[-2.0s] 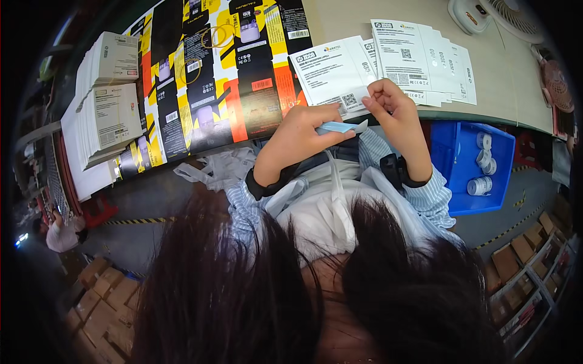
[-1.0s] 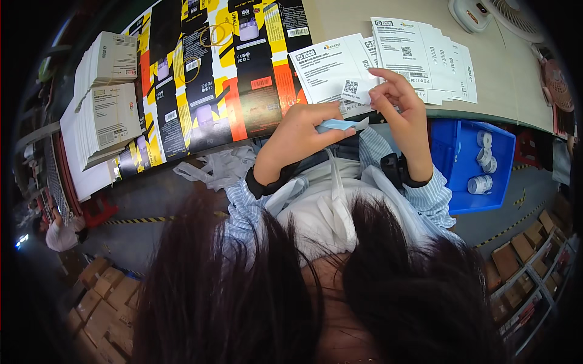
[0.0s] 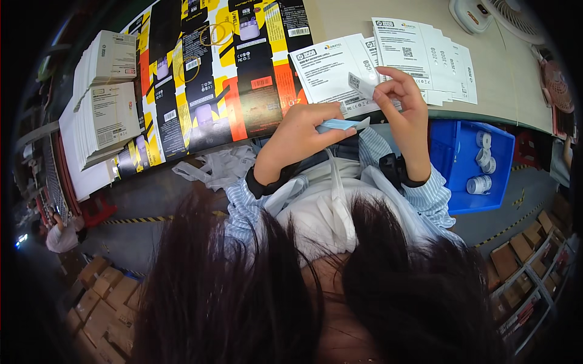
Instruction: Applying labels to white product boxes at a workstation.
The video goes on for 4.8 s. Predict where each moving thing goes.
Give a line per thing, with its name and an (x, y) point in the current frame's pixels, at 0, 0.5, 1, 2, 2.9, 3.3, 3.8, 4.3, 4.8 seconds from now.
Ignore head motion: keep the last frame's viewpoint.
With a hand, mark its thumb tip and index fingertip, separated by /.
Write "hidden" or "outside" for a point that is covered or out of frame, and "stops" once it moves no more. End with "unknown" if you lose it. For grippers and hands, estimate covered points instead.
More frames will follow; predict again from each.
white QR code label: (360, 85) (355, 94) (341, 77) (342, 80) (341, 80) (341, 78) (376, 66) (418, 56) (418, 56)
white QR code label: hidden hidden hidden hidden hidden hidden hidden (357, 122) (350, 109)
blue-backed label strip: (343, 125) (342, 125) (342, 125) (343, 126) (341, 128) (340, 128) (322, 180) (339, 126) (345, 124)
flat white product box: (335, 72) (335, 72) (335, 72) (335, 72) (335, 72) (335, 75) (357, 77) (414, 54) (414, 54)
left hand: (349, 136)/(341, 123) (347, 136)/(337, 125) (347, 137)/(339, 123) (347, 136)/(340, 129) (350, 138)/(340, 126) (349, 138)/(332, 131) (318, 193)/(307, 184) (347, 132)/(338, 121) (352, 124)/(338, 122)
right hand: (375, 93)/(375, 71) (375, 94)/(367, 93) (344, 69)/(350, 68) (347, 73)/(352, 73) (332, 80)/(370, 48) (350, 74)/(368, 49) (383, 105)/(372, 91) (361, 133)/(361, 120) (360, 116)/(361, 107)

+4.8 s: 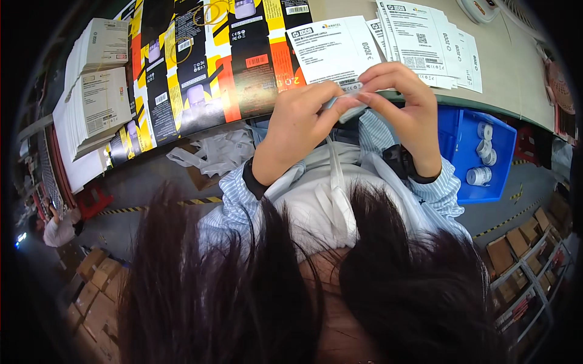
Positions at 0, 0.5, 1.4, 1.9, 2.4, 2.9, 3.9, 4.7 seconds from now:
white QR code label: (352, 88) (343, 92) (338, 61) (338, 61) (336, 60) (336, 60) (336, 60) (427, 55)
blue-backed label strip: (346, 104) (339, 104) (335, 124) (335, 125) (333, 125) (325, 125) (374, 75) (381, 102)
flat white product box: (335, 55) (335, 55) (335, 55) (335, 55) (335, 55) (332, 57) (411, 46) (433, 54)
left hand: (353, 105)/(339, 102) (324, 79)/(322, 85) (352, 135)/(334, 125) (354, 135)/(335, 126) (355, 136)/(333, 126) (348, 137)/(329, 128) (376, 34)/(370, 41) (418, 40)/(407, 41)
right hand: (362, 96)/(363, 86) (360, 101)/(364, 92) (345, 55)/(350, 51) (345, 56)/(351, 54) (331, 62)/(374, 40) (352, 59)/(366, 37) (496, 72)/(488, 65) (440, 50)/(430, 36)

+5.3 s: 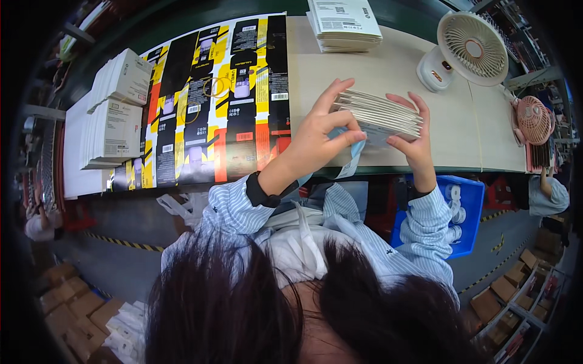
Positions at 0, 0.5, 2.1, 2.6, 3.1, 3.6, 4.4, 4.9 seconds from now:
blue-backed label strip: (352, 155) (253, 163) (246, 186) (247, 188) (247, 188) (237, 189) (243, 189) (243, 189)
small pile of flat white boxes: (378, 115) (373, 114) hidden (376, 114) (383, 104) (392, 93) (346, 10) (340, 13)
thick stack of flat white boxes: (344, 25) (344, 25) (344, 25) (344, 25) (344, 25) (344, 25) (348, 35) (343, 36)
left hand: (362, 138)/(356, 135) (219, 148)/(226, 146) (232, 190)/(228, 188) (233, 187)/(232, 185) (227, 177)/(233, 183) (202, 205)/(199, 187) (335, 15)/(333, 19) (327, 16)/(330, 21)
right hand: (387, 136)/(405, 95) (383, 123)/(391, 108) unknown

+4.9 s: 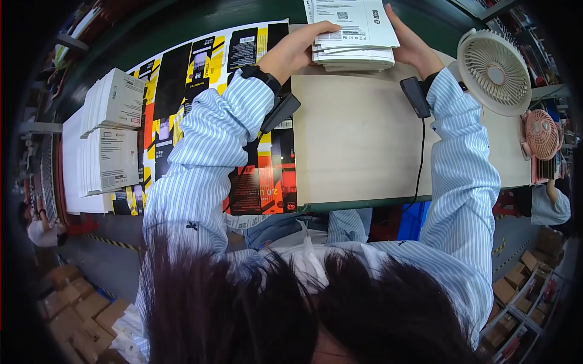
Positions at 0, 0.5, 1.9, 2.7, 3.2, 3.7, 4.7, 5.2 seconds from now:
small pile of flat white boxes: (351, 22) (336, 21) hidden hidden hidden hidden hidden hidden
thick stack of flat white boxes: (353, 49) (342, 41) (353, 139) (349, 131) (353, 132) (339, 131) (333, 134) (349, 136)
left hand: (336, 27)/(338, 30) (327, 28)/(330, 29) (352, 163)/(393, 96) (351, 151)/(389, 97) (325, 147)/(371, 92) (320, 143)/(343, 74) (319, 155)/(308, 67) (322, 168)/(309, 76)
right hand: (387, 6)/(358, 15) (364, 10)/(352, 16) (406, 148)/(396, 101) (357, 159)/(392, 92) (358, 162)/(390, 87) (351, 145)/(355, 76) (358, 147)/(344, 81) (379, 139)/(386, 77)

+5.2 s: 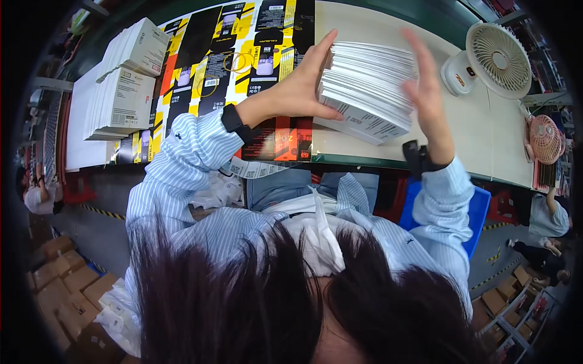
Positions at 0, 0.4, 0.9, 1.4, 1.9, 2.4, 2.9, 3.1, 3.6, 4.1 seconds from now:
thick stack of flat white boxes: (368, 87) (366, 89) (356, 84) (349, 87) (352, 88) (350, 86) (352, 84) (351, 86) (358, 88) (359, 90)
yellow rubber band: (207, 86) (207, 86) (207, 86) (207, 93) (222, 64) (301, 58) (324, 70) (330, 75) (343, 88) (356, 100)
left hand: (339, 119)/(334, 35) (339, 119)/(339, 36) (337, 115)/(336, 33) (213, 97)/(206, 89) (207, 49)/(217, 47) (307, 68)/(293, 52) (328, 100)/(332, 39) (332, 106)/(339, 43) (339, 105)/(347, 45) (339, 103)/(354, 48)
right hand: (396, 89)/(403, 40) (418, 76)/(392, 63) (364, 109)/(364, 38) (367, 109)/(358, 43) stops

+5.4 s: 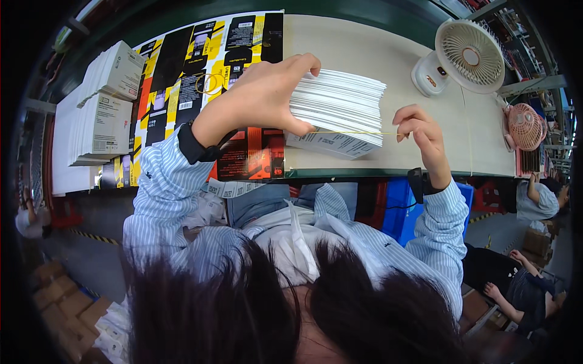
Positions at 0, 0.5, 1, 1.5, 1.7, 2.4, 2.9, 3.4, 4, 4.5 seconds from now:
thick stack of flat white boxes: (337, 109) (339, 114) (335, 111) (340, 114) (341, 111) (338, 112) (340, 111) (333, 120) (344, 131) (348, 127)
yellow rubber band: (355, 133) (347, 152) (333, 151) hidden hidden hidden hidden hidden hidden hidden
left hand: (305, 123)/(311, 72) (305, 125)/(314, 75) (302, 134)/(316, 58) (304, 153)/(306, 80) (312, 155)/(310, 92) (290, 75)/(311, 78) (292, 65)/(316, 75) (333, 71)/(313, 20) (372, 139)/(373, 59) (367, 141)/(375, 51)
right hand: (412, 132)/(397, 133) (387, 191)/(386, 170) (366, 149)/(355, 132) (390, 116)/(384, 99) (391, 119)/(373, 103) (406, 111)/(379, 93) (408, 108)/(380, 89) (444, 117)/(436, 87) (397, 105)/(378, 75) (372, 145)/(388, 72)

